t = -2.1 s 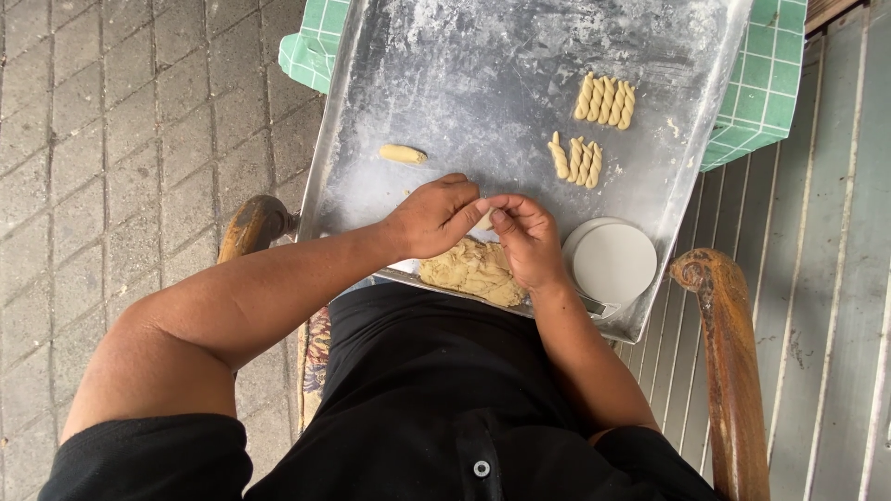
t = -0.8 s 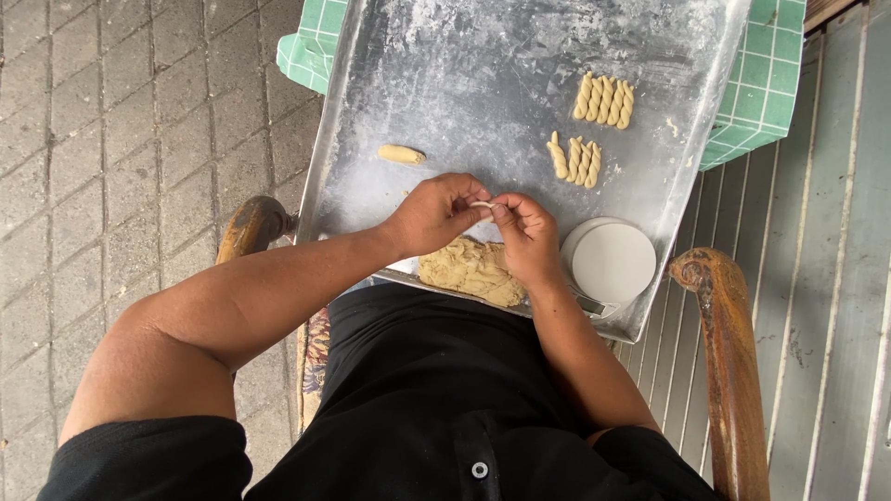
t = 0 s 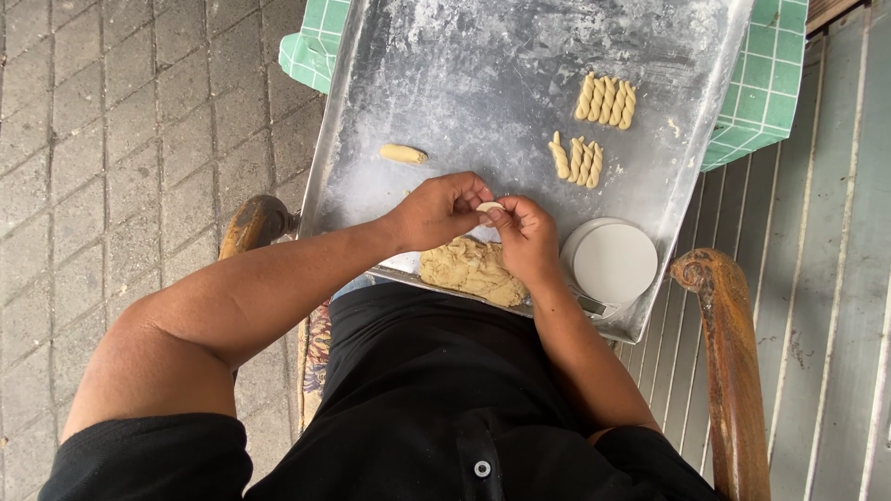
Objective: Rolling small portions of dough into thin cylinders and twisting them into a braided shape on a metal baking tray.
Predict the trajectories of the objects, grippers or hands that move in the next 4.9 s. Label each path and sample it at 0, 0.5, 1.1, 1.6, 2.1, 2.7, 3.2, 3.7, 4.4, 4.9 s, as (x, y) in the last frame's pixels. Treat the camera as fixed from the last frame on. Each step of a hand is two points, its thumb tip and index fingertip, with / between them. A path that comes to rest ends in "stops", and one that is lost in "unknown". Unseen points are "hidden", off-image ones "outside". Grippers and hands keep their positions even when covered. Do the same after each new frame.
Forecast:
left hand: (486, 223)/(487, 205) (479, 216)/(480, 205) (482, 221)/(481, 202) (479, 211)/(481, 202) (483, 203)/(482, 204) (486, 208)/(487, 204) (486, 199)/(488, 209) (482, 201)/(482, 197) (484, 205)/(481, 208) (479, 217)/(482, 199)
right hand: (490, 207)/(488, 205) (506, 201)/(490, 191) (490, 211)/(488, 212) (495, 206)/(488, 209) (499, 204)/(490, 194) (486, 214)/(503, 193) (481, 219)/(495, 194) (488, 212)/(493, 201) (494, 206)/(496, 198) (516, 196)/(505, 186)

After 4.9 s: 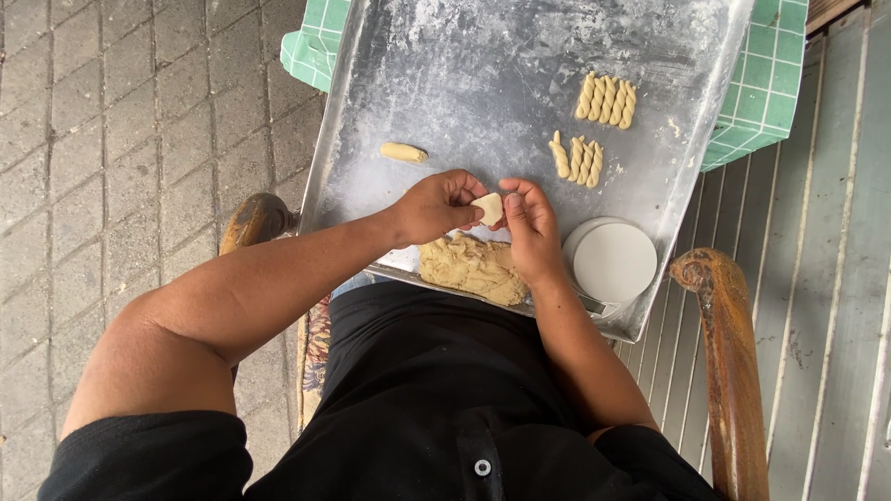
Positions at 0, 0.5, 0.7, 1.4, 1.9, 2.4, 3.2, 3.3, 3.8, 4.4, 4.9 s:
left hand: (480, 216)/(482, 198) (478, 214)/(478, 202) (481, 207)/(478, 204) (479, 208)/(482, 209) (477, 200)/(480, 203) (477, 210)/(484, 194) (484, 200)/(482, 176) (479, 197)/(482, 186) (487, 206)/(490, 189) (487, 202)/(482, 210) (494, 196)/(480, 216)
right hand: (516, 195)/(506, 185) (493, 208)/(506, 179) (495, 209)/(504, 179) (491, 204)/(490, 202) (489, 210)/(490, 193) (490, 209)/(499, 191) (497, 210)/(503, 199) (496, 210)/(499, 199) (496, 204)/(500, 194) (498, 207)/(497, 190) (492, 209)/(495, 188)

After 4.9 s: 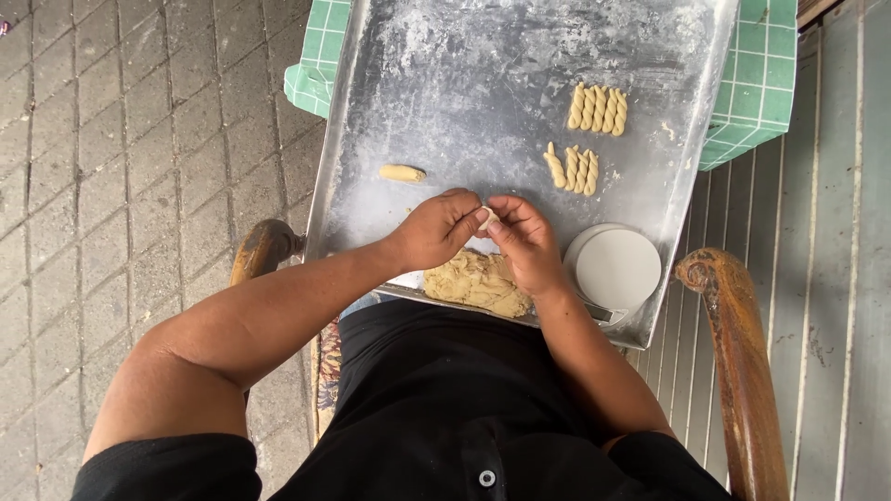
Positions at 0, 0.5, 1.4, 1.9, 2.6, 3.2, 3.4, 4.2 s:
left hand: (488, 210)/(476, 230) (477, 215)/(469, 230) (475, 262)/(469, 268) (488, 220)/(473, 238) (481, 208)/(464, 228) (482, 216)/(464, 231) (482, 219)/(466, 233) (482, 232)/(479, 218)
right hand: (488, 222)/(490, 201) (488, 225)/(490, 210) (503, 213)/(503, 198) (494, 221)/(494, 205) stops

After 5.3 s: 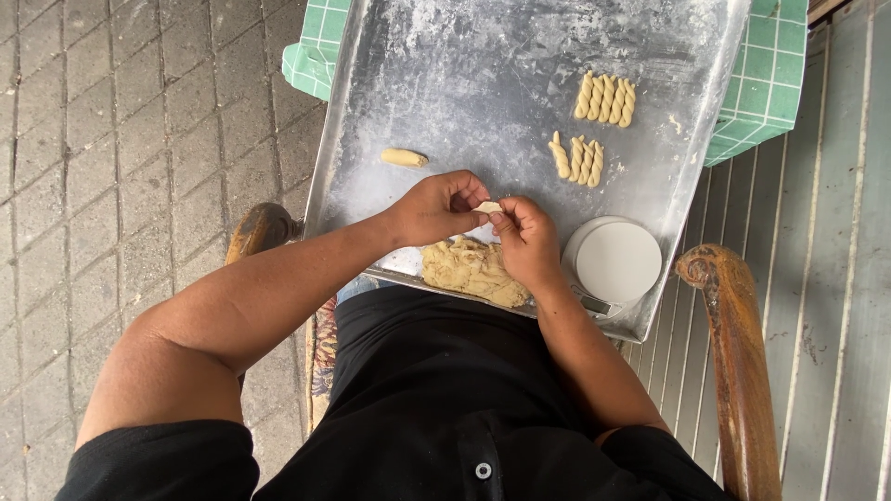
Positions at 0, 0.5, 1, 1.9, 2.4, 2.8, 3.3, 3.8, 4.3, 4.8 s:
right hand: (493, 210)/(491, 213) (504, 204)/(493, 201) (498, 205)/(496, 193) (495, 206)/(491, 208) (494, 210)/(491, 209) (494, 211)/(489, 211) (493, 210)/(490, 211) (492, 210)/(507, 179) (499, 205)/(495, 205) (501, 208)/(500, 189)

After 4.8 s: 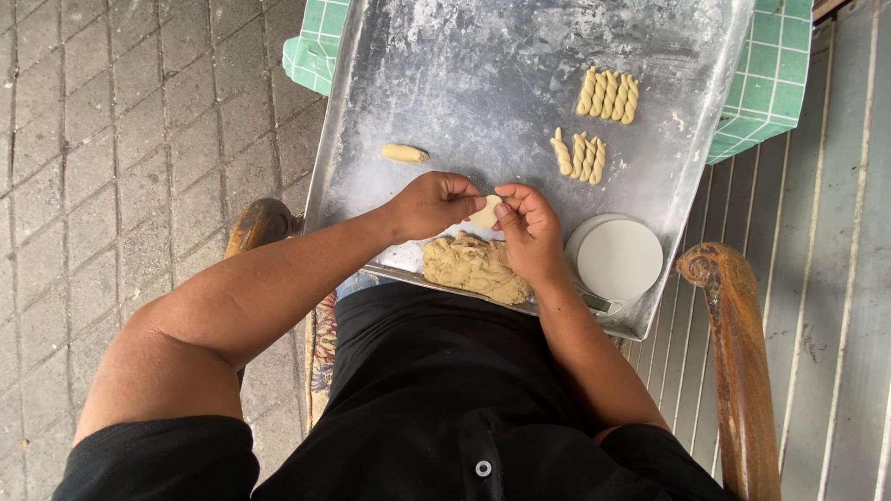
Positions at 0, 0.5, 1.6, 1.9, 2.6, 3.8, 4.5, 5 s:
left hand: (480, 203)/(481, 207) (481, 201)/(485, 202) (616, 234)/(629, 223) (629, 247)/(642, 239) (595, 258)/(600, 246) (490, 211)/(488, 201) (486, 211)/(488, 197) (485, 208)/(490, 195)
right hand: (502, 205)/(501, 186) (509, 198)/(510, 181) (455, 202)/(459, 185) (473, 203)/(477, 187) (476, 218)/(478, 204) (506, 199)/(500, 191) (494, 210)/(513, 188) (494, 207)/(516, 184)

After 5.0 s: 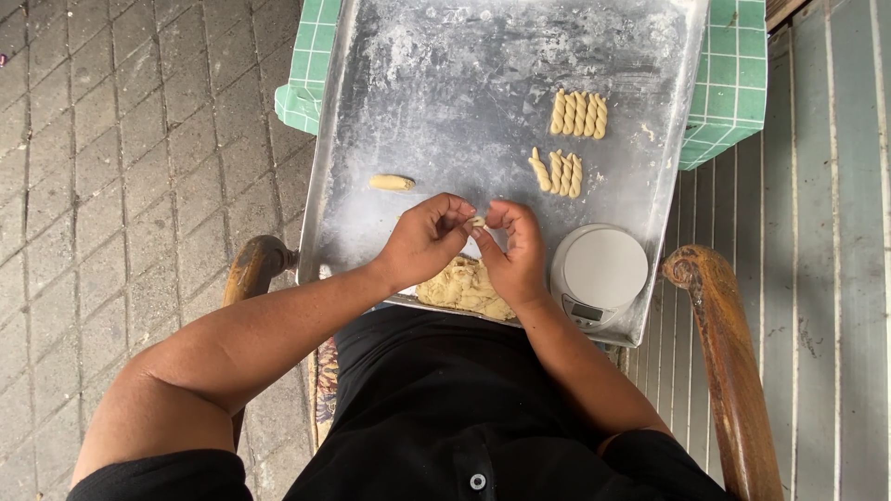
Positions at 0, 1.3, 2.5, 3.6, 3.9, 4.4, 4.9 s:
small piece of dough: (475, 224) (500, 221) (468, 242) (465, 239) (469, 237) (469, 225) (470, 221)
left hand: (467, 229)/(471, 216) (458, 234)/(451, 235) (471, 230)/(455, 245) (468, 224)/(445, 244) (473, 227)/(463, 229) stops
right hand: (476, 227)/(495, 204) (495, 224)/(511, 218) (474, 236)/(472, 223) (476, 235)/(472, 223) (476, 227)/(473, 217) (488, 220)/(477, 214) (479, 225)/(476, 220)

